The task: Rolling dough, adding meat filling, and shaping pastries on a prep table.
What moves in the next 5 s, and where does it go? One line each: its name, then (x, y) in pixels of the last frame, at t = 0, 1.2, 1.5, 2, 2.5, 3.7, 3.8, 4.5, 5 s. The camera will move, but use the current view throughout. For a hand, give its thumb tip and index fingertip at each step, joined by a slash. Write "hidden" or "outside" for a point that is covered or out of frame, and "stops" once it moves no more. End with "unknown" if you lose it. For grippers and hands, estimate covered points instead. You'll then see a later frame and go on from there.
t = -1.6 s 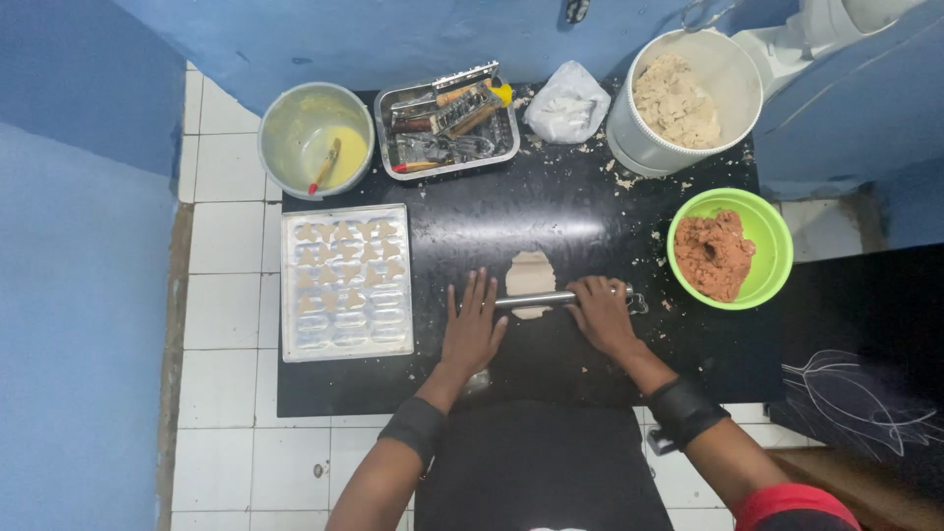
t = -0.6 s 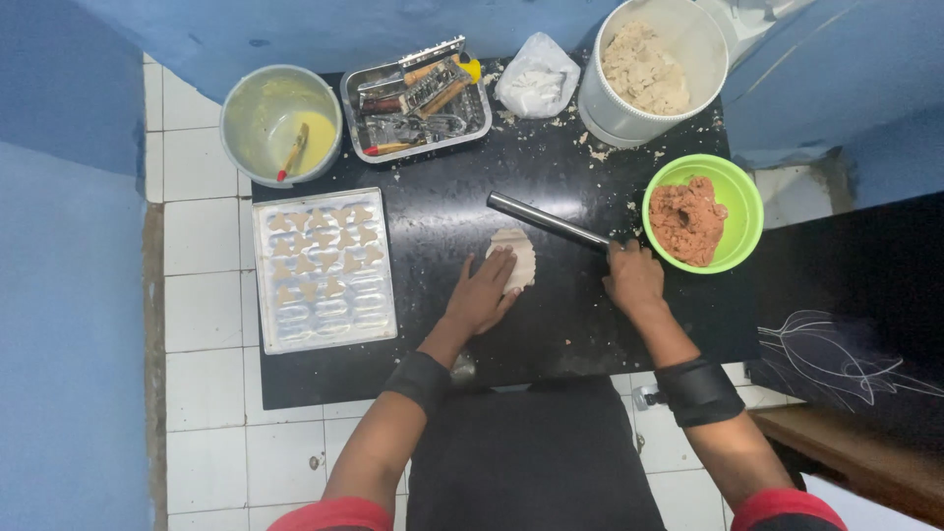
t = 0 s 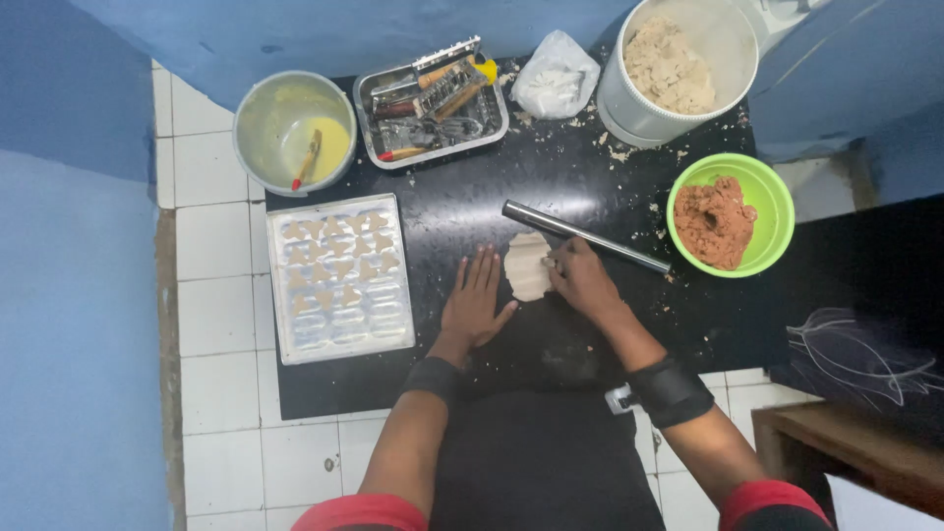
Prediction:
pale dough portion: (528, 265) (533, 267) (533, 277) (529, 280) (532, 281) (545, 308) stops
left hand: (516, 302)/(495, 252) (516, 260)/(516, 231) (508, 262)/(518, 248) (506, 293)/(499, 254) (525, 294)/(519, 271) (509, 309)/(517, 288) (508, 310)/(515, 288) (507, 300)/(513, 280) (511, 283)/(517, 268)
right hand: (548, 268)/(550, 258) (577, 279)/(573, 250) (544, 264)/(533, 240) (552, 278)/(545, 250) (547, 282)/(548, 270) (531, 273)/(530, 242) (532, 272)/(530, 242) (537, 268)/(533, 246) (538, 264)/(537, 257)

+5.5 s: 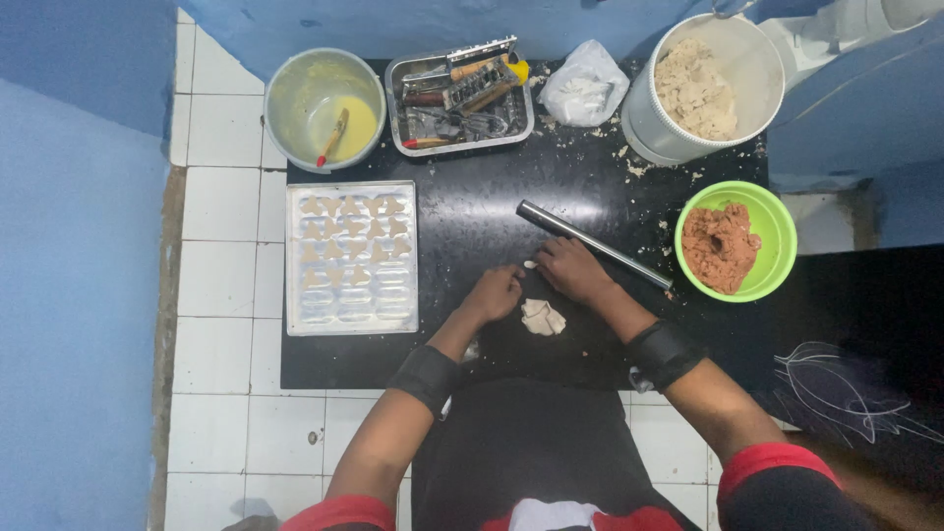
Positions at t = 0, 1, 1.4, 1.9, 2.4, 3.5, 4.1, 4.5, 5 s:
steel rolling pin: (594, 245) (594, 245) (594, 245) (594, 245) (594, 245) (594, 245) (592, 257) (587, 256) (545, 273)
pale dough portion: (543, 317) (543, 317) (543, 317) (543, 317) (538, 300) (529, 281) (546, 279) (543, 282) (531, 286)
three-lobed dough cutout: (529, 264) (358, 269) (371, 265) (369, 277) stops
left hand: (514, 285)/(519, 274) (344, 286)/(347, 271) (362, 296)/(372, 279) (492, 319)/(499, 286) (544, 312)/(537, 291) (552, 282)/(544, 281) (550, 281)/(552, 268) (553, 288)/(551, 248) (503, 265)/(489, 267)
right hand: (541, 270)/(538, 262) (381, 275)/(379, 266) (396, 278)/(391, 268) (560, 284)/(557, 270) (578, 295)/(579, 274) (530, 303)/(535, 263) (606, 277)/(592, 244) (605, 278)/(588, 243) (562, 261)/(564, 244)

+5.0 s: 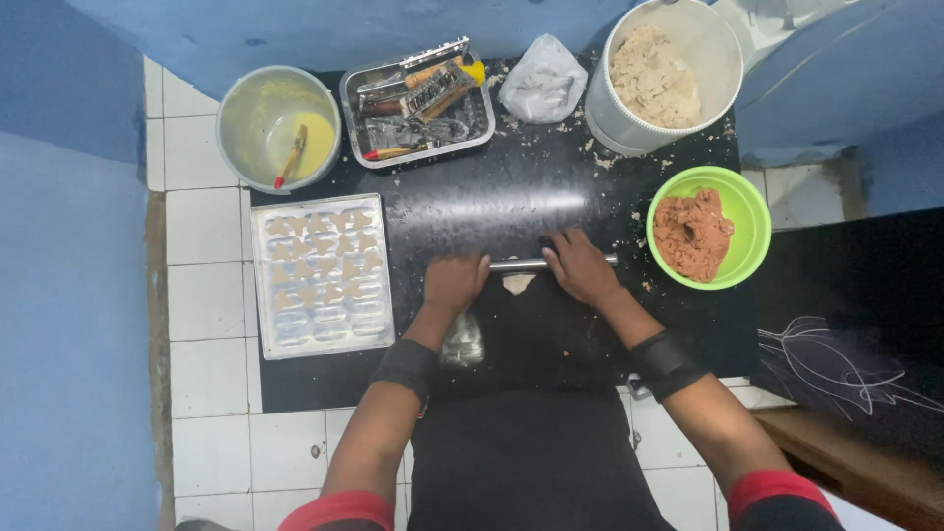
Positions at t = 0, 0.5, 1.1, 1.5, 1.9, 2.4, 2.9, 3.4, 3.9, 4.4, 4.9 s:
steel rolling pin: (531, 264) (527, 259) (525, 276) (524, 271) (526, 266) (525, 253) (527, 259) (526, 282) (526, 276) (524, 284) (526, 262)
left hand: (488, 259)/(474, 262) (480, 245)/(470, 226) (484, 279)/(476, 243) (483, 262)/(471, 229) (485, 262)/(474, 226) (482, 235)/(474, 202) (477, 271)/(487, 248) (494, 277)/(483, 265) (484, 260)/(476, 224) (487, 282)/(474, 245) (488, 236)/(474, 196)
right hand: (546, 252)/(548, 234) (550, 235)/(563, 221) (541, 268)/(545, 236) (538, 255)/(549, 223) (539, 252)/(546, 218) (515, 271)/(543, 203) (533, 273)/(537, 251) (535, 269)/(541, 271) (543, 245)/(552, 237) (539, 263)/(554, 230) (542, 222)/(554, 198)

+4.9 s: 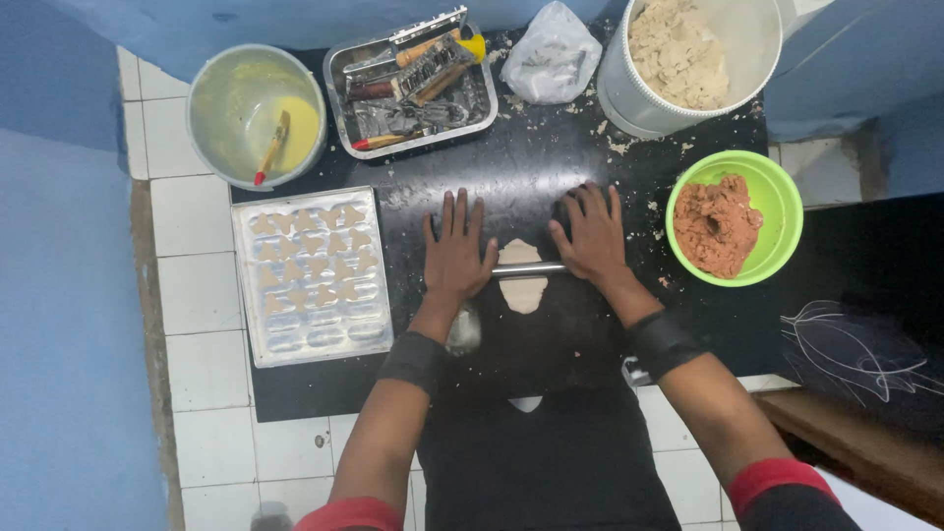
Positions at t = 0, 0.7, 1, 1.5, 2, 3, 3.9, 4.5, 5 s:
steel rolling pin: (534, 268) (531, 290) (532, 272) (531, 290) (530, 260) (531, 311) (528, 255) (527, 319) (570, 223)
left hand: (493, 243)/(476, 199) (495, 294)/(475, 248) (491, 254)/(475, 209) (497, 299)/(473, 253) (493, 234)/(472, 191) (495, 342)/(479, 299) (487, 232)/(467, 189) (497, 355)/(488, 314) (538, 348)/(535, 290)
right hand: (550, 226)/(563, 198) (545, 273)/(561, 234) (543, 233)/(562, 199) (546, 274)/(562, 235) (547, 220)/(559, 191) (555, 322)/(569, 277) (544, 215)/(558, 183) (565, 328)/(564, 302) (589, 262)/(597, 242)

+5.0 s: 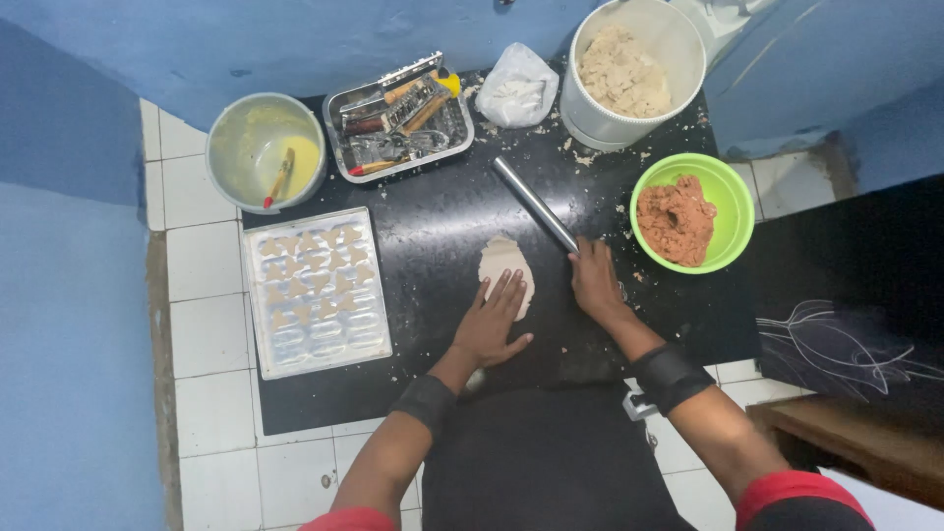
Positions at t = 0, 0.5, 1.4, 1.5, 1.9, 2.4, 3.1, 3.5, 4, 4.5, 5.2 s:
pale dough portion: (504, 274) (515, 274) (502, 279) (502, 279) (502, 279) (515, 284) (515, 301) stops
small metal cookie cutter: (619, 292) (579, 287) (506, 276) (507, 277) (508, 272) hidden hidden hidden hidden hidden hidden
left hand: (530, 335)/(523, 282) (538, 308)/(528, 257) (475, 294)/(459, 259) (475, 294)/(459, 259) (482, 264)/(474, 239) (496, 254)/(502, 244) (496, 301)/(486, 278) (509, 309)/(503, 295) (510, 306)/(505, 289) (482, 280)/(485, 273) (480, 279)/(482, 263)
right hand: (572, 256)/(578, 237) (617, 305)/(617, 269) (499, 277)/(501, 270) (499, 276)/(502, 269) (503, 277)/(506, 264) (530, 267)/(527, 236) (535, 289)/(532, 272) (529, 301)/(531, 291) (531, 291)/(532, 287) (505, 277)/(506, 245) (511, 271)/(509, 258)

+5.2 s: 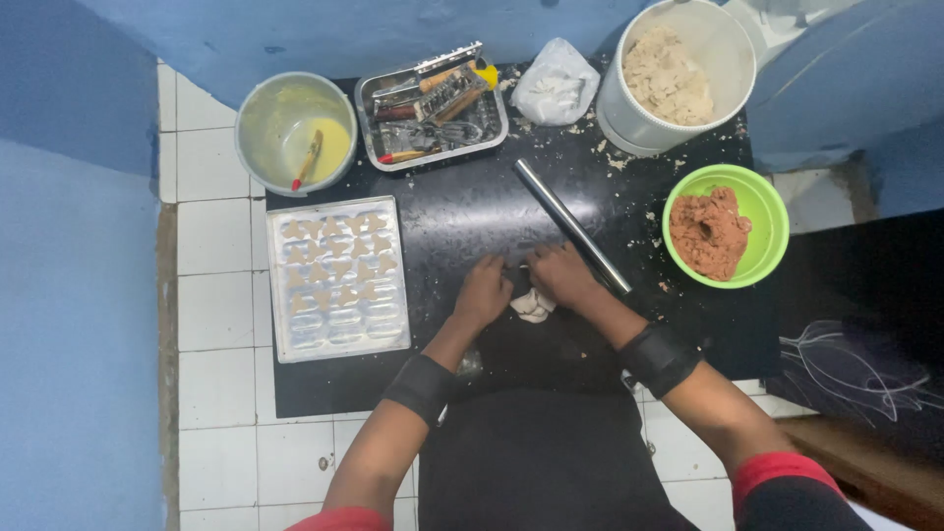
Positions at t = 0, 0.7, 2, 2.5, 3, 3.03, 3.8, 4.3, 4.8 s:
steel rolling pin: (572, 226) (572, 226) (572, 226) (572, 226) (573, 229) (573, 233) (563, 254) (542, 288) (539, 270)
pale dough portion: (533, 305) (533, 305) (510, 303) (497, 282) (535, 280) (531, 280) (536, 289) (536, 284) (535, 280)
three-lobed dough cutout: (524, 265) (373, 283) (388, 288) stops
left hand: (503, 281)/(506, 265) (359, 292)/(363, 280) (495, 266)/(517, 274) (509, 262)/(509, 276) (551, 264)/(557, 269) (547, 260)/(551, 273) (567, 309)/(575, 267) (509, 289)/(498, 289) (507, 257)/(498, 221)
right hand: (533, 275)/(532, 261) (396, 287)/(396, 280) (521, 325)/(511, 295) (577, 312)/(570, 295) (606, 289)/(592, 240) (606, 289)/(593, 241) (601, 279)/(587, 249) (569, 295)/(562, 273) (546, 245)/(559, 212)

